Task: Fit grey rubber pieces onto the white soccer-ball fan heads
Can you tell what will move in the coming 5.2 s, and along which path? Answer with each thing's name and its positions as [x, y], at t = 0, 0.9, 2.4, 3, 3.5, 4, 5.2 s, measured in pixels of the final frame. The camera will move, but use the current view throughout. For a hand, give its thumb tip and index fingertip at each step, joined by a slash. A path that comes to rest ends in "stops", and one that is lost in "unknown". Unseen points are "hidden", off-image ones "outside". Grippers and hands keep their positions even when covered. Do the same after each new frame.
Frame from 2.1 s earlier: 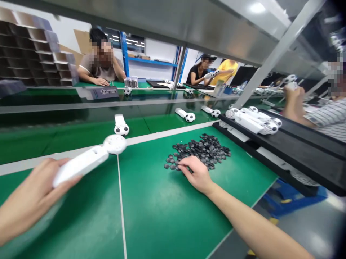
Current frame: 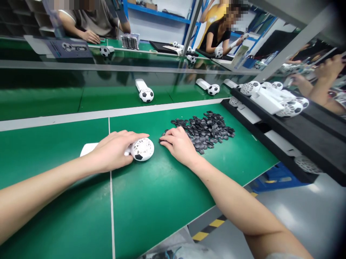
white soccer-ball handheld fan: [123, 150] [127, 146] [132, 143] [136, 143] [139, 143] [139, 142] [142, 145]
dark grey rubber piece: [138, 157] [136, 156] [130, 154] hidden hidden hidden hidden
dark grey rubber piece: [162, 140] [152, 156] [146, 160] [138, 167] [134, 166] hidden hidden
dark grey rubber piece: hidden hidden [166, 135] [167, 137] [151, 161] [149, 161] [130, 167]
left hand: [131, 154]/[149, 137] [153, 162]/[148, 135] [145, 165]/[152, 143] [150, 170]/[152, 148] [141, 170]/[154, 150] [149, 165]/[153, 152] [130, 168]/[145, 152]
right hand: [160, 143]/[160, 142] [155, 155]/[154, 154] [167, 136]/[169, 136] [169, 140]/[167, 141] [154, 161]/[152, 161] [149, 162]/[154, 161] [161, 148]/[159, 148]

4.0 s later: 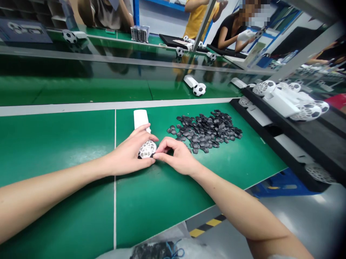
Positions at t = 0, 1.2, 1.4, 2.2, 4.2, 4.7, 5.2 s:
white soccer-ball handheld fan: [144, 135] [146, 137] [147, 139] [155, 143] [130, 88] [151, 87] [151, 87]
dark grey rubber piece: [153, 155] [135, 158] hidden hidden hidden hidden hidden
dark grey rubber piece: hidden [164, 143] [154, 153] [149, 159] hidden hidden hidden
left hand: [153, 159]/[158, 146] [135, 160]/[150, 145] [139, 160]/[149, 147] [148, 162]/[152, 155] [128, 93]/[124, 86] [129, 97]/[125, 91] [128, 97]/[125, 92]
right hand: [154, 156]/[159, 155] [166, 143]/[164, 142] [159, 153]/[155, 155] [150, 159]/[152, 160] unknown

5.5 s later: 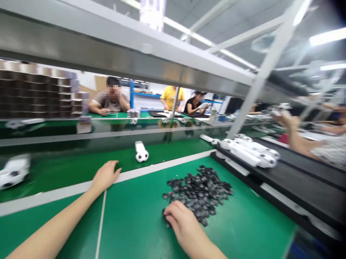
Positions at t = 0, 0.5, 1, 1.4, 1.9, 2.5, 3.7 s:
right hand: [171, 216]/[165, 219] [168, 218]/[165, 214] [164, 223]/[163, 218] [162, 226]/[160, 220] [168, 217]/[164, 215] [161, 220]/[161, 219] [157, 223]/[157, 219]

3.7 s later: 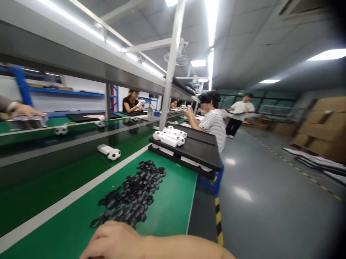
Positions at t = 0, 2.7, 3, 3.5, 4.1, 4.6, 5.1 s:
dark grey rubber piece: hidden [83, 256] outside outside outside outside outside
right hand: outside outside outside outside/[71, 256] outside/[71, 256] [96, 241]/[99, 242] [100, 248]/[95, 250]

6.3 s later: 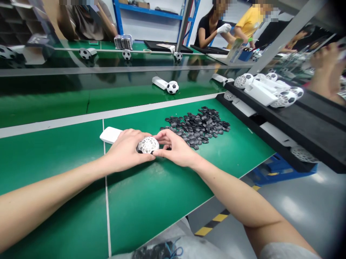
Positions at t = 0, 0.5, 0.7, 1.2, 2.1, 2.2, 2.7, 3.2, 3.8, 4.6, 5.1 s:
white soccer-ball handheld fan: [134, 142] [133, 141] [136, 140] [139, 139] [139, 137] [140, 136] [143, 138] [143, 141] [148, 144] [150, 143] [116, 96]
dark grey rubber piece: hidden hidden hidden [158, 146] [152, 153] [151, 153] [148, 156] [145, 161] hidden hidden hidden
left hand: [156, 157]/[153, 139] [153, 157]/[152, 139] [150, 160]/[154, 139] [153, 161]/[156, 143] [155, 159]/[153, 147] [154, 158]/[154, 148] [148, 161]/[153, 148] [148, 163]/[144, 143] [136, 167]/[146, 149] [142, 162]/[145, 149] [114, 105]/[109, 98]
right hand: [153, 154]/[157, 140] [154, 155]/[157, 142] [160, 157]/[161, 151] [158, 150]/[156, 147] [152, 154]/[155, 152] [151, 156]/[156, 152] [167, 151]/[167, 148] [169, 150]/[168, 149] [152, 157]/[149, 157] [145, 154]/[152, 153] [171, 137]/[169, 135]

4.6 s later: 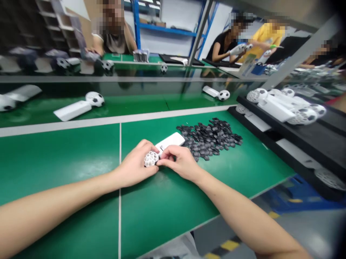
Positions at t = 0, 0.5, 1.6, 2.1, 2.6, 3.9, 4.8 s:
white soccer-ball handheld fan: [162, 149] [134, 103] [143, 103] stops
white soccer-ball handheld fan: hidden hidden hidden hidden [111, 152] [148, 151] [147, 150]
dark grey rubber piece: hidden hidden hidden hidden hidden [176, 140] [158, 155]
left hand: [156, 167]/[159, 155] [133, 111]/[129, 105] unknown
right hand: [159, 159]/[165, 159] [182, 146]/[180, 143] [181, 142]/[179, 143] [183, 142]/[180, 143] [176, 141]/[174, 139] [177, 142]/[179, 142] [164, 155]/[161, 157]

